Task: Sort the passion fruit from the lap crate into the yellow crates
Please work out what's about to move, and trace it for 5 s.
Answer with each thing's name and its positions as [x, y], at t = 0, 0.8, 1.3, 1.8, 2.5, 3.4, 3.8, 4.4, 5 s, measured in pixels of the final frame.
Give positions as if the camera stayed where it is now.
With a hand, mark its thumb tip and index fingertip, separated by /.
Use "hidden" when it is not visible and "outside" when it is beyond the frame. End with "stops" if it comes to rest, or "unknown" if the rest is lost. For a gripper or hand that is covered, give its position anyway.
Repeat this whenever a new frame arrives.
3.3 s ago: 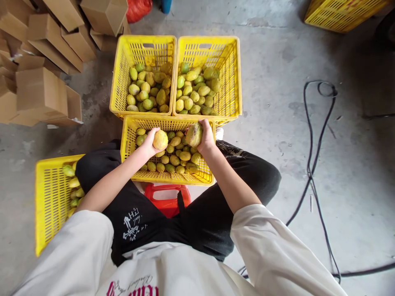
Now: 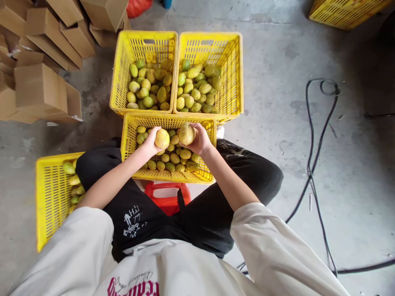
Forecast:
large green-yellow mottled fruit: [186, 135] [187, 139] [187, 142] [186, 142] [188, 140] [191, 137] [192, 137] [190, 139] [185, 143]

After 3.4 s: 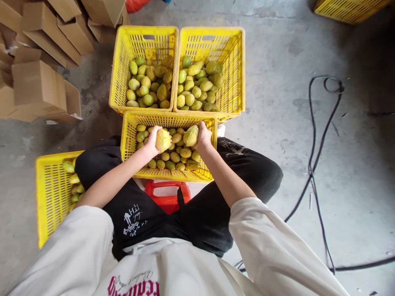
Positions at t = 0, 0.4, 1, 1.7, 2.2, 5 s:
large green-yellow mottled fruit: [191, 136] [193, 136] [190, 137] [185, 141] [184, 141] [181, 132]
right hand: [194, 120]/[199, 126] [197, 122]/[200, 126] [190, 117]/[189, 126] [184, 127]/[182, 129] [188, 116]/[180, 127] [184, 116]/[182, 123]

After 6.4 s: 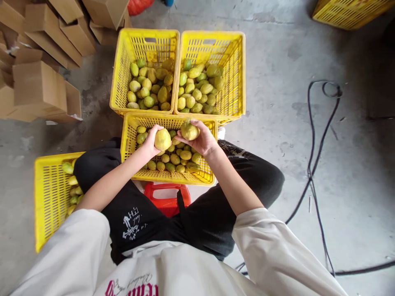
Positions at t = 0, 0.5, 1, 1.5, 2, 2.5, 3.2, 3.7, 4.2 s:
large green-yellow mottled fruit: [189, 131] [189, 134] [193, 133] [194, 132] [196, 132] [195, 131] [191, 130] [196, 126] [192, 130]
right hand: [186, 115]/[190, 120] [186, 111]/[190, 122] [190, 111]/[190, 121] [189, 110]/[192, 120] [196, 108]/[193, 119] [195, 110]/[195, 120] [190, 105]/[189, 116] [195, 109]/[193, 113] [191, 110]/[189, 121]

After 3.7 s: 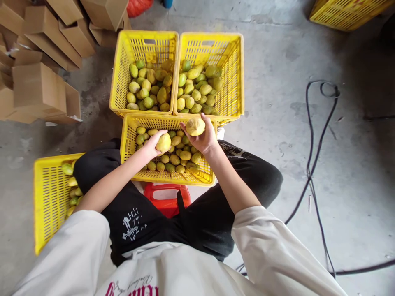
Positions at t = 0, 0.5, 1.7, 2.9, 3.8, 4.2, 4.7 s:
large green-yellow mottled fruit: [195, 127] [191, 131] [189, 134] [185, 136] [189, 133] [195, 129] [195, 128]
left hand: [167, 130]/[164, 132] [159, 126]/[158, 127] [162, 127]/[159, 128] [162, 129]/[161, 130] stops
right hand: [194, 109]/[192, 114] [190, 111]/[188, 122] [186, 114]/[185, 122] [188, 118]/[186, 125] [197, 113]/[191, 121] [202, 109]/[195, 119] [202, 108]/[199, 118]

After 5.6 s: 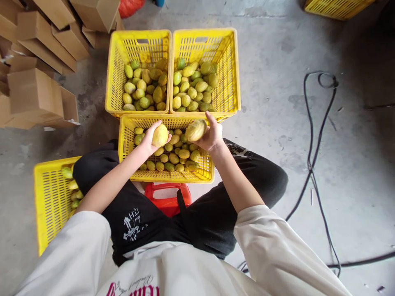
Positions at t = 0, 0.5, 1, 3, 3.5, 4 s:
large green-yellow mottled fruit: [196, 131] [195, 133] [163, 107] hidden hidden hidden
yellow fruit: [160, 136] [157, 137] [155, 143] hidden hidden hidden
left hand: [164, 120]/[164, 124] [156, 126]/[155, 127] [154, 133]/[157, 132] [147, 159]/[150, 158] [145, 165]/[151, 163] [153, 183]/[165, 181]
right hand: [201, 108]/[197, 117] [198, 111]/[192, 120] [189, 98]/[177, 102] unknown

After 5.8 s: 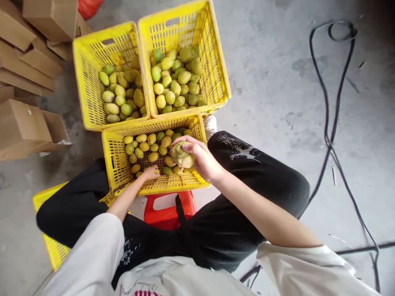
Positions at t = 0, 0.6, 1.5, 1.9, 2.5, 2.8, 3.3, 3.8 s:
dark green blemished fruit: [183, 155] [175, 135] [154, 141] [156, 138] [166, 132] [170, 135] [169, 130] [171, 131]
pale yellow-green fruit: hidden [120, 156] [128, 140] [125, 145] [118, 147] [118, 147] [130, 147] [131, 149]
left hand: [159, 173]/[158, 171] [113, 130]/[121, 143] [132, 132]/[132, 132] [113, 124]/[126, 132] [102, 132]/[116, 137] [105, 137]/[117, 137] [117, 124]/[133, 135] [124, 126]/[138, 133]
right hand: [175, 147]/[174, 146] [168, 112]/[172, 121] [140, 126]/[146, 129] [145, 120]/[150, 127] [152, 107]/[161, 120] [159, 115]/[166, 123] [156, 109]/[166, 118] [162, 108]/[164, 120]

